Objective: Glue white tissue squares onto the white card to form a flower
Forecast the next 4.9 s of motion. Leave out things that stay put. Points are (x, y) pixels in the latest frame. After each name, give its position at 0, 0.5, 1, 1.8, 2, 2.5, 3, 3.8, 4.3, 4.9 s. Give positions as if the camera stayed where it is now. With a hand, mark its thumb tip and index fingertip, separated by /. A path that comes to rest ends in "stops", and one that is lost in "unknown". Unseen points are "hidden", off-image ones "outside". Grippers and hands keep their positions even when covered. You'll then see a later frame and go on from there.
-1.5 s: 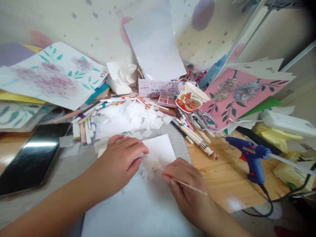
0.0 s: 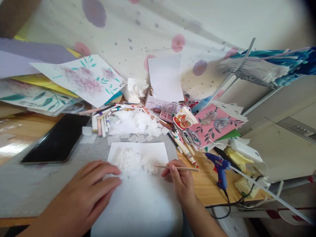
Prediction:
wooden craft stick: (176, 168) (179, 165) (172, 177) (176, 175) (175, 173) (176, 171) (184, 164) (187, 164) (185, 165) (184, 167)
white card with tissue flower: (138, 191) (138, 191) (138, 191) (138, 191) (138, 191) (138, 191) (138, 191) (141, 186) (143, 182) (143, 182)
left hand: (113, 184)/(123, 184) (149, 159)/(150, 163) (147, 156)/(149, 161) (144, 157)/(149, 163) (143, 158)/(150, 165) (139, 155)/(148, 165) (147, 165)/(148, 152) (156, 225)/(159, 181) (102, 170)/(104, 151) (80, 132)/(76, 121)
right hand: (172, 164)/(167, 170) (174, 162)/(168, 166) (162, 171)/(156, 172) (166, 169)/(163, 171) (167, 168)/(165, 171) (168, 167)/(166, 168) (178, 161)/(176, 162) (182, 158)/(177, 158) (180, 159)/(174, 157) (177, 162)/(172, 160)

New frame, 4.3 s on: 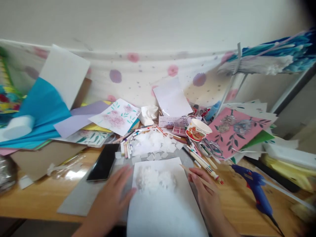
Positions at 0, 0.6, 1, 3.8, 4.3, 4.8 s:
left hand: (130, 184)/(130, 168) (115, 156)/(112, 148) (103, 167)/(101, 159) (100, 182)/(107, 171) (96, 182)/(103, 172) (81, 187)/(86, 180)

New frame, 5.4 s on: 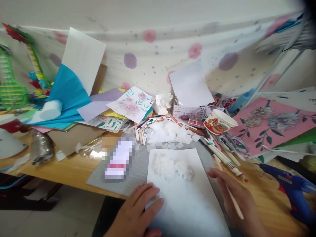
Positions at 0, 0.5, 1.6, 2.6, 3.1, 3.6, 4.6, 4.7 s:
wooden craft stick: (229, 191) (223, 212) (215, 180) (208, 197) (189, 140) (196, 136) (216, 165) (215, 164)
white card with tissue flower: (182, 193) (178, 195) (172, 179) (172, 183) (178, 187) stops
white tissue square: hidden hidden hidden hidden hidden (187, 137) (203, 166) (207, 169)
right hand: (216, 179)/(208, 170) (212, 222)/(207, 204) (203, 171)/(203, 173) (205, 221)/(200, 205) (181, 137)/(181, 133) (185, 133)/(185, 130) (205, 164)/(207, 164) (210, 165)/(208, 163)

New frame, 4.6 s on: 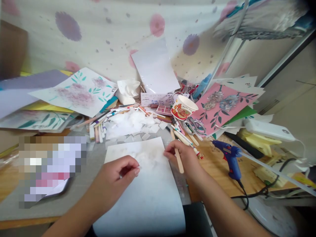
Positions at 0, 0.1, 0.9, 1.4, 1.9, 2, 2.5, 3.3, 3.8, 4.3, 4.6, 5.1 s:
wooden craft stick: (177, 151) (177, 150) (163, 182) (164, 180) (176, 169) (176, 165) (171, 162) stops
blue hot glue gun: (230, 154) (230, 154) (230, 154) (230, 154) (230, 154) (230, 154) (230, 154) (182, 192) (165, 193) (166, 198) (170, 194) (170, 192)
white tissue square: (165, 155) (170, 157) (173, 157) stops
left hand: (139, 169)/(136, 174) (135, 172)/(134, 174) (135, 176)/(139, 174) (134, 178)/(141, 171) (138, 189)/(143, 196) (138, 193)/(144, 198) (131, 192)/(148, 180) (127, 187)/(140, 171) (127, 189)/(140, 177) (128, 191)/(139, 183) stops
right hand: (166, 153)/(167, 154) (171, 154)/(169, 151) (154, 180)/(151, 182) (156, 177)/(154, 180) (169, 161)/(162, 159) (173, 160)/(164, 157) (234, 167)/(244, 165) (181, 199)/(181, 198) (172, 189)/(172, 197) (172, 194)/(174, 201) (175, 190)/(177, 197) (175, 191)/(177, 198)

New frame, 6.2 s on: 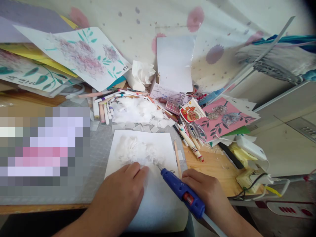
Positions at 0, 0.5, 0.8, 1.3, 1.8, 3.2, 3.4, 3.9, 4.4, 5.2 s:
wooden craft stick: (177, 159) (177, 159) (177, 159) (177, 159) (177, 159) (177, 159) (177, 159) (177, 157) (183, 165) (162, 181)
blue hot glue gun: (183, 193) (179, 190) (179, 189) (180, 190) (176, 193) (228, 162) stops
right hand: (184, 186)/(182, 193) (183, 183)/(184, 193) (182, 186)/(185, 193) (183, 186)/(187, 195) (183, 189)/(185, 196) (225, 179)/(225, 176) (179, 200)/(180, 179) (186, 170)/(175, 167) (191, 169)/(189, 174) (181, 201)/(166, 194)

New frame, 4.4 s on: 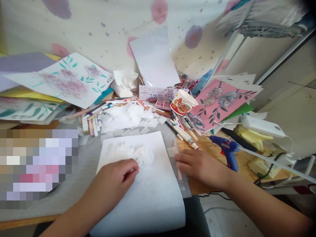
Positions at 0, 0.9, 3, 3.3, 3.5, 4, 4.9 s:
wooden craft stick: (178, 161) (148, 182) (183, 188) (183, 188) (183, 188) (182, 189) (188, 192)
white tissue square: hidden hidden hidden hidden hidden (150, 122) (144, 164)
left hand: (135, 170)/(135, 177) (136, 167)/(137, 172) (139, 132)/(139, 127) (133, 127)/(131, 126) (130, 127)/(129, 129) (150, 119)/(148, 114) (143, 167)/(144, 173)
right hand: (181, 165)/(181, 171) (157, 201)/(147, 196) (187, 191)/(180, 185) unknown

